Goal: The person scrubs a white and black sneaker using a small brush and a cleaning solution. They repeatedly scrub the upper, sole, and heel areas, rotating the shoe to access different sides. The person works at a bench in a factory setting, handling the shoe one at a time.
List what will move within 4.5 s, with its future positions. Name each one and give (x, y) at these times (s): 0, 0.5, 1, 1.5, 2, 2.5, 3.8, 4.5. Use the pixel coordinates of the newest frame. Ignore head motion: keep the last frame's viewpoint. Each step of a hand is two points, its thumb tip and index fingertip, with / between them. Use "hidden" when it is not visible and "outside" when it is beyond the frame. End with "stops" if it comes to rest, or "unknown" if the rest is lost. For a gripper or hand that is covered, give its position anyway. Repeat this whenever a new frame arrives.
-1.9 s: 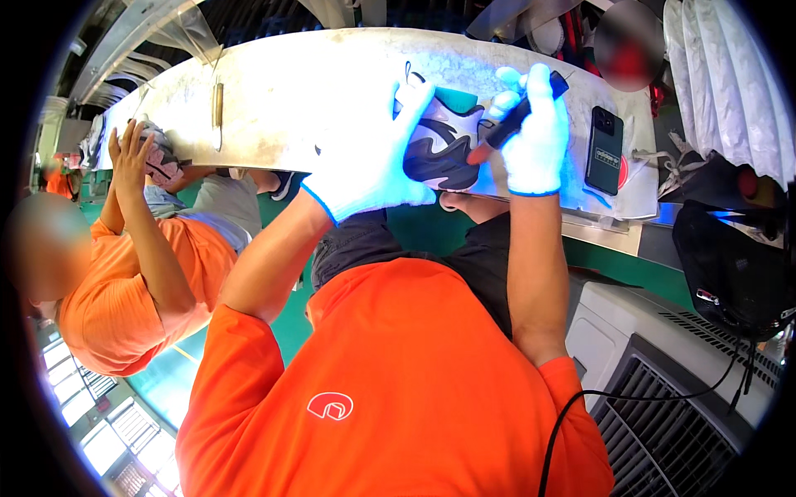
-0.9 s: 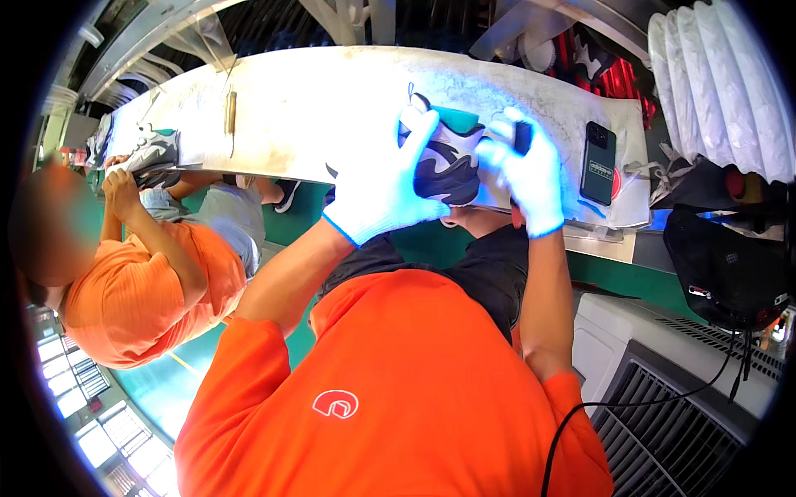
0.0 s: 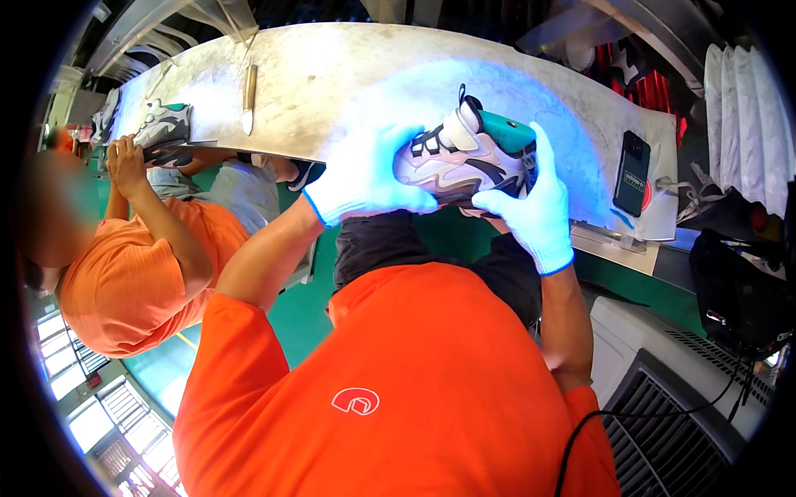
white and black sneaker on a teal last: (463, 159) (473, 156) (475, 170) (478, 169) (463, 181) (446, 196) (472, 130) (478, 100)
black-handled knife tool: (550, 171) (540, 176) (515, 208) (515, 211) (519, 202) (528, 172) (568, 160) (522, 151)
left hand: (424, 205)/(418, 129) (462, 194)/(436, 124) (470, 210)/(446, 129) (471, 206)/(446, 130) (450, 218)/(451, 144) (415, 197)/(414, 179) (458, 157)/(456, 83) (459, 125)/(458, 59)
right hand: (475, 195)/(529, 125) (521, 161)/(523, 141) (540, 153)/(531, 158) (550, 162)/(537, 165) (531, 149)/(519, 163) (509, 153)/(490, 161) (549, 123)/(555, 126) (499, 148)/(512, 153)

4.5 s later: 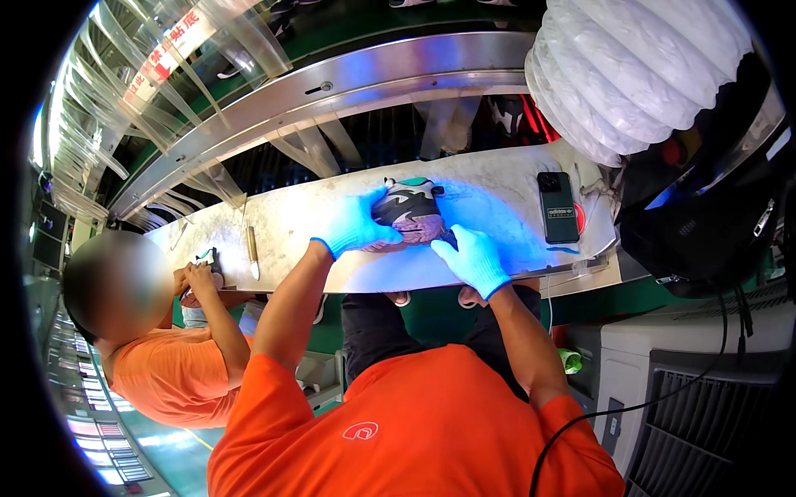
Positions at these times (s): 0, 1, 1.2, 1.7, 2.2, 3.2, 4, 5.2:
white and black sneaker on a teal last: (405, 214) (405, 210) outside outside hidden hidden hidden hidden
black-handled knife tool: (449, 239) (499, 234) (509, 234) stops
white sneaker upper on a teal last: hidden hidden hidden hidden hidden (336, 241) (368, 234) (390, 292)
black and pink shoe sole: hidden hidden hidden hidden hidden (328, 16) (436, 274) (404, 340)
left hand: (395, 239)/(383, 187) (369, 254)/(325, 218) (363, 256)/(343, 239) (369, 258)/(354, 246) (334, 217)/(323, 204) (333, 269)/(320, 242) (375, 224)/(364, 190) (401, 350)/(383, 340)
right hand: (436, 243)/(452, 242) (442, 207)/(431, 192) (437, 19)/outside outside (247, 69)/(251, 60) (339, 51)/(333, 39) (442, 296)/(443, 281) (409, 346)/(415, 329)

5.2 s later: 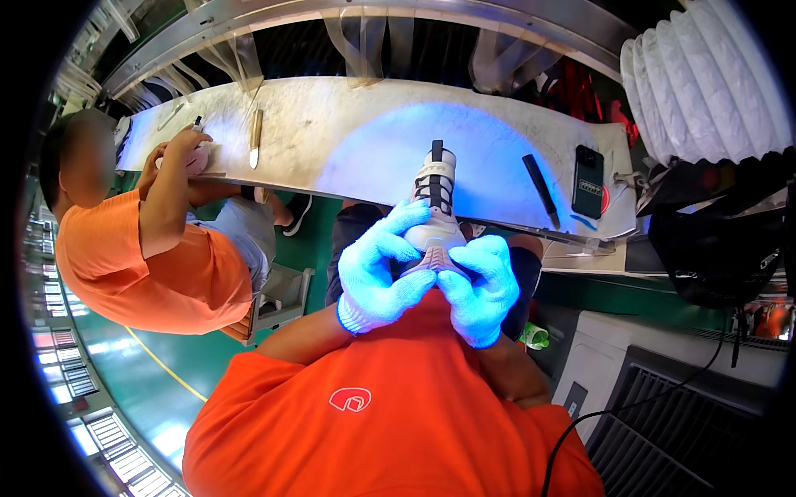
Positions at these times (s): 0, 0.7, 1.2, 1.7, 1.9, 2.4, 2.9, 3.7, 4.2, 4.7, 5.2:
white sneaker upper on a teal last: (435, 205) (434, 199) (434, 199) (428, 195) (429, 197) (433, 201) (428, 196) (402, 196) (415, 186) (439, 174) (429, 176)
black and pink shoe sole: (437, 262) (441, 256) (441, 257) (433, 267) (424, 263) (422, 265) (412, 251) (393, 238) (397, 226) (410, 223) (401, 212)
left hand: (432, 273)/(414, 257) (437, 270)/(413, 258) (433, 265)/(406, 237) (413, 259)/(424, 232) (411, 261)/(421, 224) (413, 274)/(415, 234) (402, 258)/(400, 215) (388, 240)/(376, 187) (397, 223)/(397, 178) (391, 159)/(406, 160) (381, 168)/(394, 158)
right hand: (436, 271)/(453, 252) (439, 266)/(458, 250) (438, 264)/(474, 233) (407, 270)/(440, 222) (406, 267)/(442, 212) (400, 270)/(440, 214) (384, 256)/(432, 212) (376, 253)/(418, 210) (391, 244)/(425, 222) (392, 258)/(426, 232) (393, 233)/(422, 222)

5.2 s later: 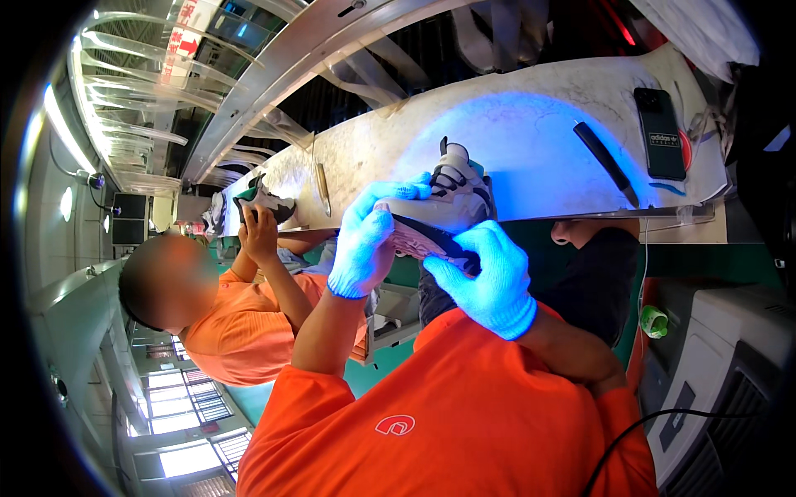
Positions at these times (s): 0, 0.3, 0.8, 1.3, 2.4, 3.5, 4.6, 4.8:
left hand: (382, 213)/(410, 190) (388, 223)/(414, 191) (405, 231)/(416, 191) (404, 233)/(414, 194) (417, 255)/(405, 214) (417, 251)/(408, 206) (433, 248)/(421, 195) (435, 251)/(423, 199)
right hand: (430, 262)/(457, 245) (431, 259)/(456, 242) (431, 264)/(457, 248) (432, 254)/(463, 241) (417, 261)/(444, 237) (433, 254)/(464, 231) (433, 249)/(459, 207) (437, 255)/(464, 204)

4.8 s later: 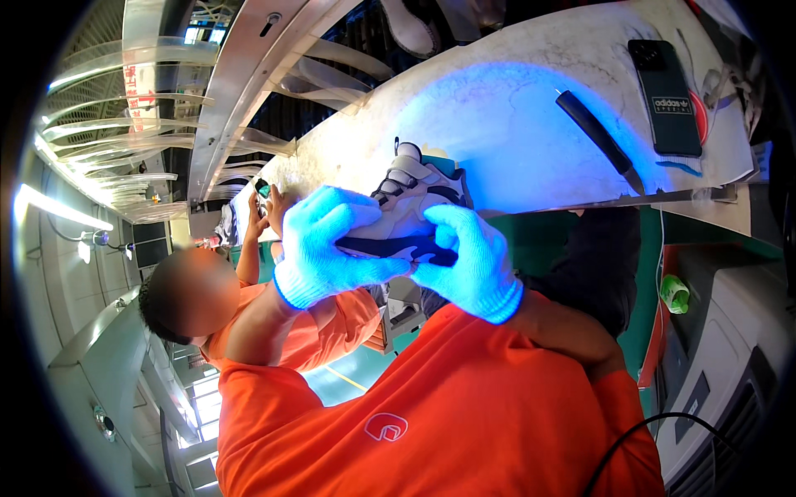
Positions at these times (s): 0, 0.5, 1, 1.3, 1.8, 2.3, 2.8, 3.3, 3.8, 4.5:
black and pink shoe sole: (398, 248) (399, 247) (395, 247) (395, 245) (387, 239) (404, 248) (406, 248) (414, 241) (419, 236) (408, 241)
left hand: (402, 268)/(377, 218) (391, 267)/(365, 215) (384, 269)/(360, 219) (385, 269)/(361, 216) (324, 184)/(345, 185) (376, 254)/(362, 199) (386, 244)/(368, 199) (399, 237)/(384, 196) (398, 233)/(380, 192) (383, 230)/(382, 199)
right hand: (410, 268)/(429, 212) (427, 269)/(451, 241) (423, 260)/(444, 233) (418, 255)/(436, 211) (411, 250)/(416, 203) (416, 258)/(411, 215) (413, 255)/(411, 213) (430, 248)/(419, 204) (427, 242)/(427, 190) (440, 252)/(447, 183)

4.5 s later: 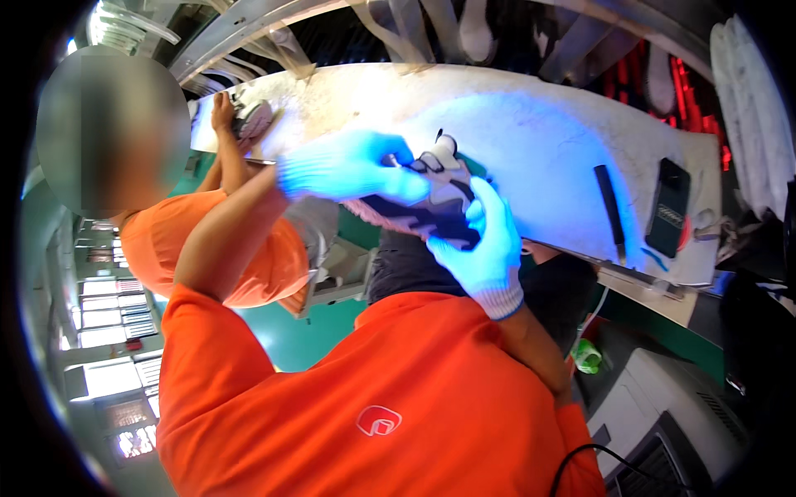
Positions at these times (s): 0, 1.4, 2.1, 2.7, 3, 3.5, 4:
white sneaker upper on a teal last: (438, 180) (428, 228) (466, 232) (468, 239) (473, 239) (491, 230) (494, 216)
black and pink shoe sole: (415, 220) (400, 293) (448, 321) (452, 290) (452, 292) (477, 290) (476, 264)
left hand: (413, 199)/(405, 167) (420, 316)/(398, 283) (437, 322)/(442, 301) (453, 313)/(461, 246) (466, 311)/(444, 269) (478, 303)/(462, 266) (475, 277)/(455, 243)
right hand: (435, 243)/(475, 183) (381, 308)/(406, 253) (436, 329)/(448, 282) (465, 326)/(474, 279) (437, 312)/(470, 267) (471, 318)/(516, 277) (452, 297)/(494, 226)

